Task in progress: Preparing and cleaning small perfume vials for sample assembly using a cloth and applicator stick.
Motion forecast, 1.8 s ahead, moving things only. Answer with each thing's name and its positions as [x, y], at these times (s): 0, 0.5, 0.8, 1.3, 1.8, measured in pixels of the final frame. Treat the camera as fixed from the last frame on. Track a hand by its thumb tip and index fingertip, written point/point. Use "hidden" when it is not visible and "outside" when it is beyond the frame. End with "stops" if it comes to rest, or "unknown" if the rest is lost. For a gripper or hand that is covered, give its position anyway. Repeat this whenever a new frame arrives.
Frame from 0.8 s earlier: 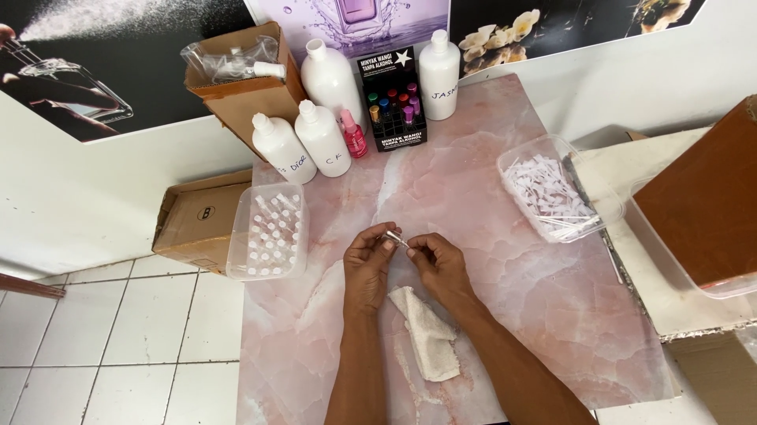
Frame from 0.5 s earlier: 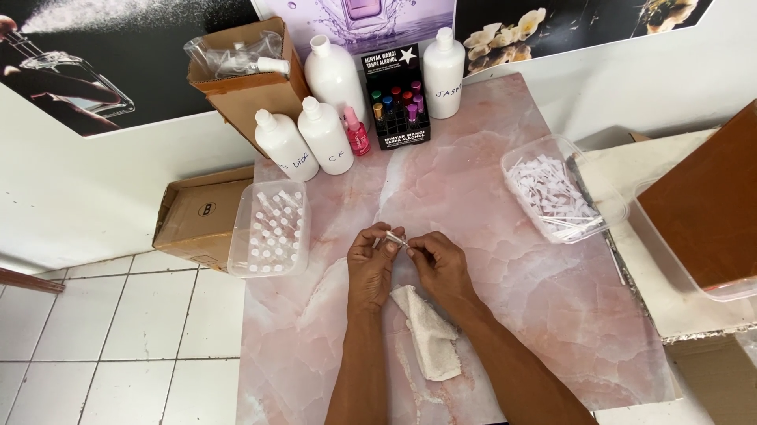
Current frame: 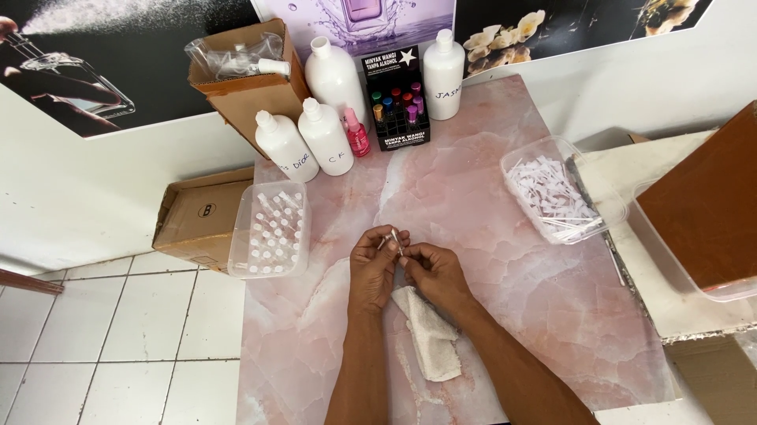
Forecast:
left hand: [397, 242]/[390, 230] [383, 237]/[373, 232] [390, 237]/[379, 233] [391, 241]/[382, 232] [391, 240]/[384, 230]
right hand: [403, 261]/[398, 259] [406, 253]/[401, 252] [418, 245]/[411, 249] [410, 250]/[403, 251] [405, 252]/[400, 252]

